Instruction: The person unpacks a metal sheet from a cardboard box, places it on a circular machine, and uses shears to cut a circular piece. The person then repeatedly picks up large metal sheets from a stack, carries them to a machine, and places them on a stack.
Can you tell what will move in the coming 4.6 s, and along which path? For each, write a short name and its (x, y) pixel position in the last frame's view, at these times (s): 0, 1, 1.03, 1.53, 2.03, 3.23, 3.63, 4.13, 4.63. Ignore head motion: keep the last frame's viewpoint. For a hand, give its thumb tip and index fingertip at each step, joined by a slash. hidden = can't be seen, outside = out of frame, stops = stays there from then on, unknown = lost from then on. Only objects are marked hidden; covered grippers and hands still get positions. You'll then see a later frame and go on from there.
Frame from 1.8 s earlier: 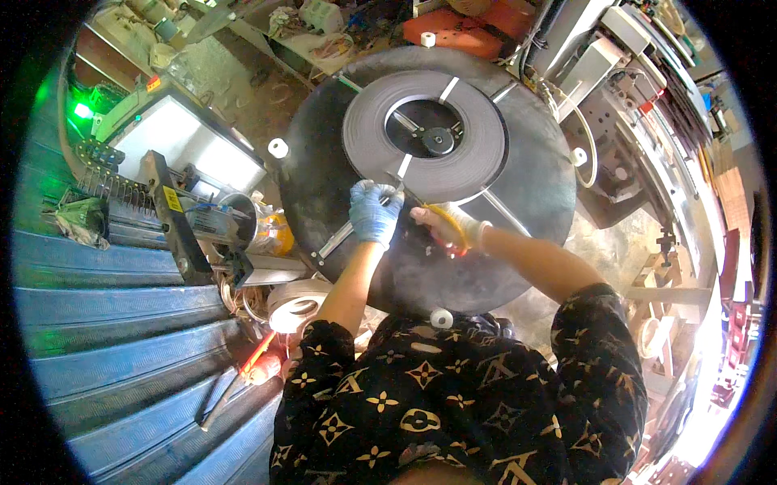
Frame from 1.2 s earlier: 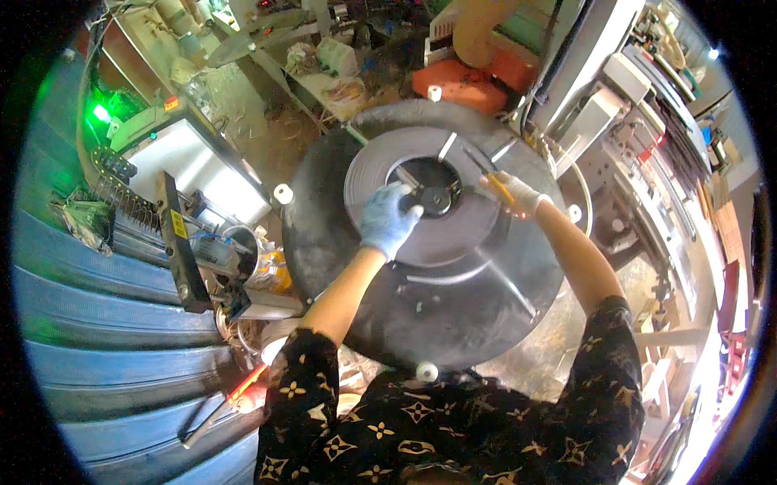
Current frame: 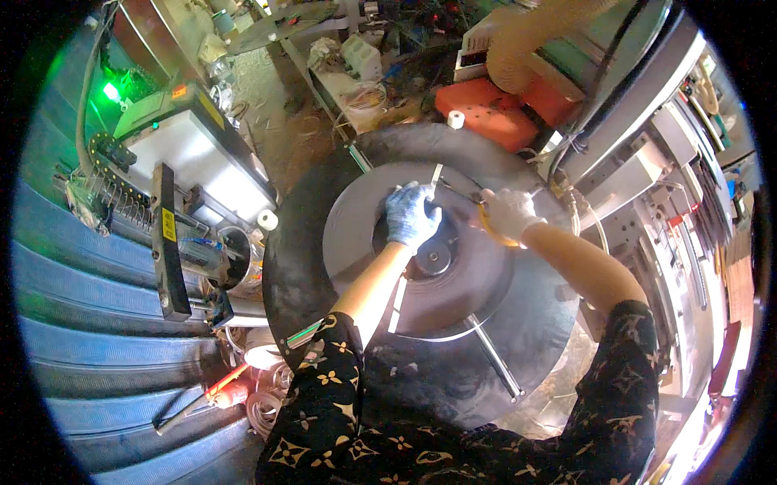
scissors with red and yellow handles: (480, 206) (468, 204) (468, 203) (488, 237) (479, 352) (369, 390) (279, 367) (239, 256) (255, 173)
roll of gray edge banding: (416, 246) (416, 247) (415, 246) (416, 247) (417, 250) (417, 250) (417, 250) (417, 250) (414, 266)
white binding tape strip: (435, 181) (426, 180) (426, 179) (436, 186) (395, 251) hidden hidden hidden hidden
left hand: (437, 209)/(432, 193) (435, 206)/(422, 188) (435, 206)/(423, 189) (439, 195)/(429, 187) (380, 218)/(376, 218) (258, 336)/(254, 330) (276, 358)/(279, 334) (230, 236)/(245, 235) (248, 158)/(259, 160)
right hand: (474, 224)/(493, 199) (459, 213)/(475, 199) (458, 214)/(474, 201) (477, 242)/(484, 240) (463, 349)/(484, 316) (385, 396)/(397, 375) (296, 385)/(305, 358) (428, 367)/(438, 348) (412, 369)/(418, 366)

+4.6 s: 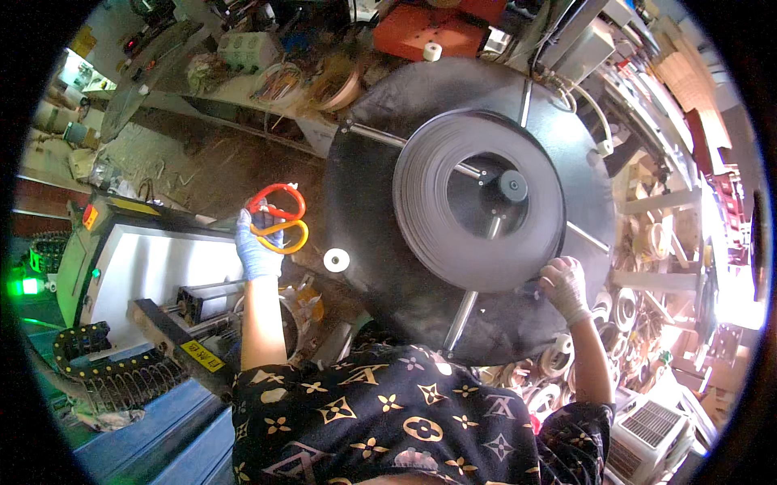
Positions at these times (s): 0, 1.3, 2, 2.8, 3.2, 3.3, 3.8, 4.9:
scissors with red and yellow handles: (267, 219) (256, 147) (327, 103) (312, 79) stops
roll of gray edge banding: (480, 200) (487, 158) (455, 108) (402, 85) (405, 96) (406, 93) (392, 75) (346, 26)
left hand: (239, 211)/(253, 204) (246, 131)/(254, 134) (327, 86)/(324, 89) outside outside (289, 9)/(290, 9) (205, 74)/(205, 73) (225, 5)/(226, 6)
right hand: (542, 281)/(546, 275) (424, 244)/(425, 238) (367, 98)/(372, 99) (345, 69)/(350, 71) (346, 67)/(350, 68) (344, 59)/(348, 60) outside outside

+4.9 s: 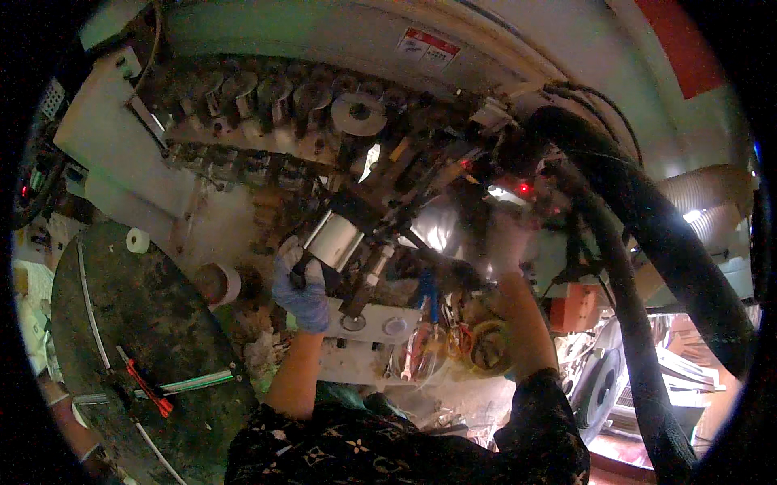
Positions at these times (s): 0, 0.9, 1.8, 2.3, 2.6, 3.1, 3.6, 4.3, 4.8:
roll of gray edge banding: (600, 390) (608, 370) hidden hidden (604, 389) (604, 380) stops
left hand: (310, 262)/(292, 246) (321, 270)/(306, 263) (342, 285)/(323, 279) (320, 275)/(306, 269) (310, 267)/(297, 256) (461, 409)/(458, 401) (481, 410)/(478, 403) (472, 395)/(471, 386) (459, 412)/(451, 408)
right hand: (491, 225)/(494, 217) (501, 232)/(503, 218) (503, 227)/(501, 211) (489, 228)/(491, 207) (487, 281)/(495, 259) (462, 448)/(467, 439) (462, 465)/(463, 459) (512, 462)/(510, 460) (539, 454)/(536, 452)

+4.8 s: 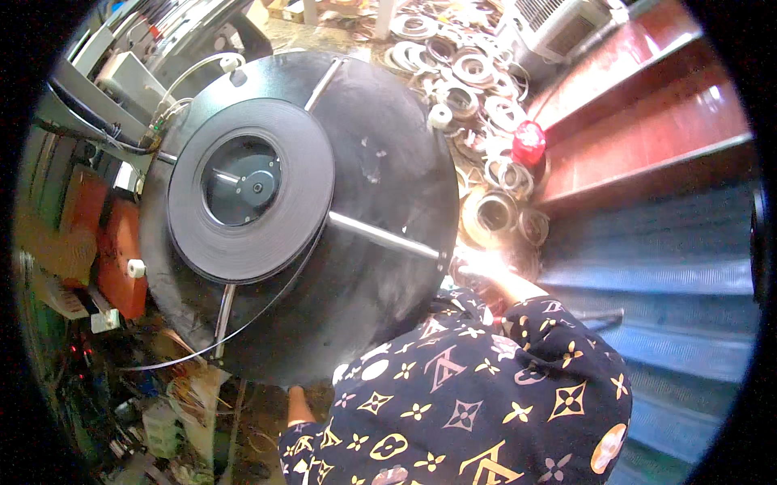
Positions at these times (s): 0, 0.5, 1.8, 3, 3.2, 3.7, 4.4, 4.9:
short dark edge banding offcut: hidden hidden (351, 2) outside hidden hidden hidden hidden
narrow gray board strip: hidden hidden hidden (108, 19) (108, 19) (108, 19) (123, 23) (136, 15)
left hand: (293, 367)/(288, 369) (384, 304)/(382, 312) (331, 3)/(325, 3) outside outside outside outside outside
right hand: (457, 266)/(457, 263) (507, 205)/(505, 207) outside outside outside outside/(145, 3) outside outside

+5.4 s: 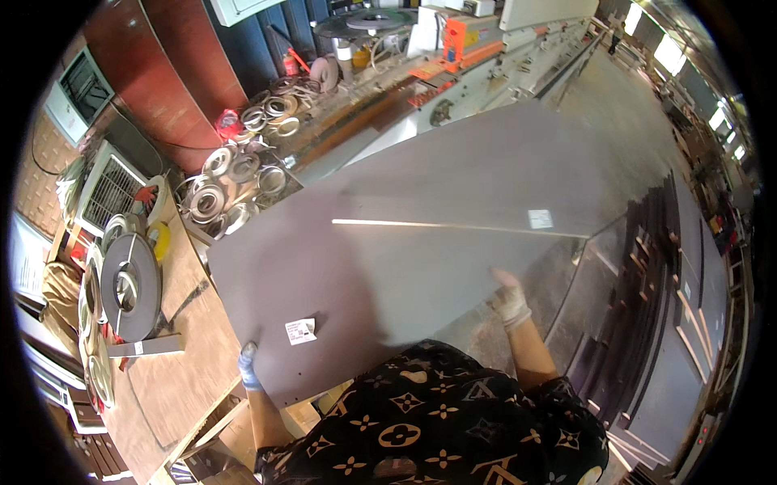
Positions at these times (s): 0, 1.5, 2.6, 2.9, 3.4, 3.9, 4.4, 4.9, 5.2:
large gray panel: (401, 242) (372, 160) (526, 38) stops
narrow gray board strip: (461, 215) (419, 124) (530, 183) (563, 193) (580, 186) (604, 210) (495, 148) (383, 109) (378, 100)
medium-width gray panel: (688, 249) (688, 249) (688, 249) (688, 249) (693, 320) (668, 345) (657, 356) (633, 377) (632, 381)
left hand: (251, 348)/(266, 324) (344, 174)/(335, 154) (417, 226)/(415, 209) (467, 245)/(456, 228) (490, 250)/(477, 233) (519, 241)/(514, 220) (398, 212)/(392, 189) (324, 163)/(313, 147) (348, 136)/(345, 121)
right hand: (496, 271)/(488, 263) (430, 158)/(421, 170) (604, 330)/(606, 330) (667, 310)/(660, 310) (669, 316)/(665, 312) (661, 361)/(654, 351) (657, 375)/(647, 364) (624, 403)/(618, 393) (620, 404)/(614, 393)

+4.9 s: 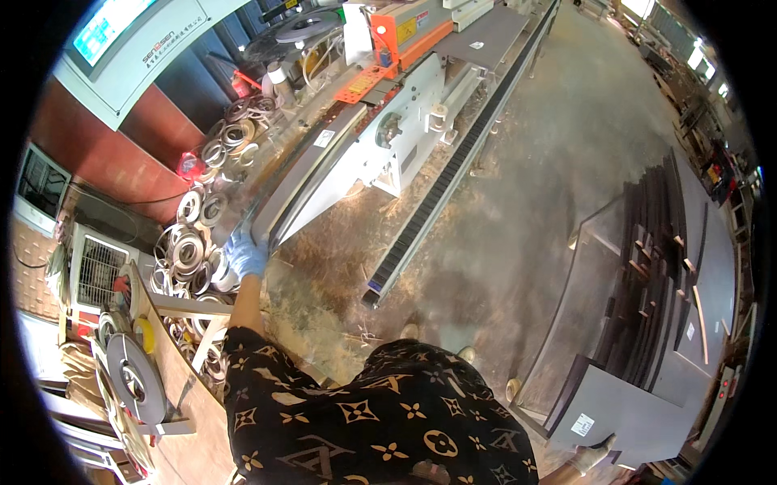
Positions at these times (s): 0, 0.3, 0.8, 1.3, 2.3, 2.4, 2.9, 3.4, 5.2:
narrow gray board strip: (303, 170) (299, 157) (304, 146) (314, 138) (334, 121) (343, 116) hidden hidden hidden
medium-width gray panel: (625, 415) (623, 419) (628, 408) (621, 405) (619, 400) (623, 402) (570, 291) (307, 245) (300, 187)
left hand: (264, 237)/(248, 221) (282, 197)/(275, 180) (293, 178)/(285, 166) unknown
right hand: (615, 436)/(612, 423) (611, 436)/(607, 423) (611, 422)/(605, 409) (608, 425)/(604, 410) (605, 417)/(604, 403) (603, 422)/(604, 404) (548, 322)/(543, 301) (351, 232)/(347, 233) (691, 275)/(689, 276)

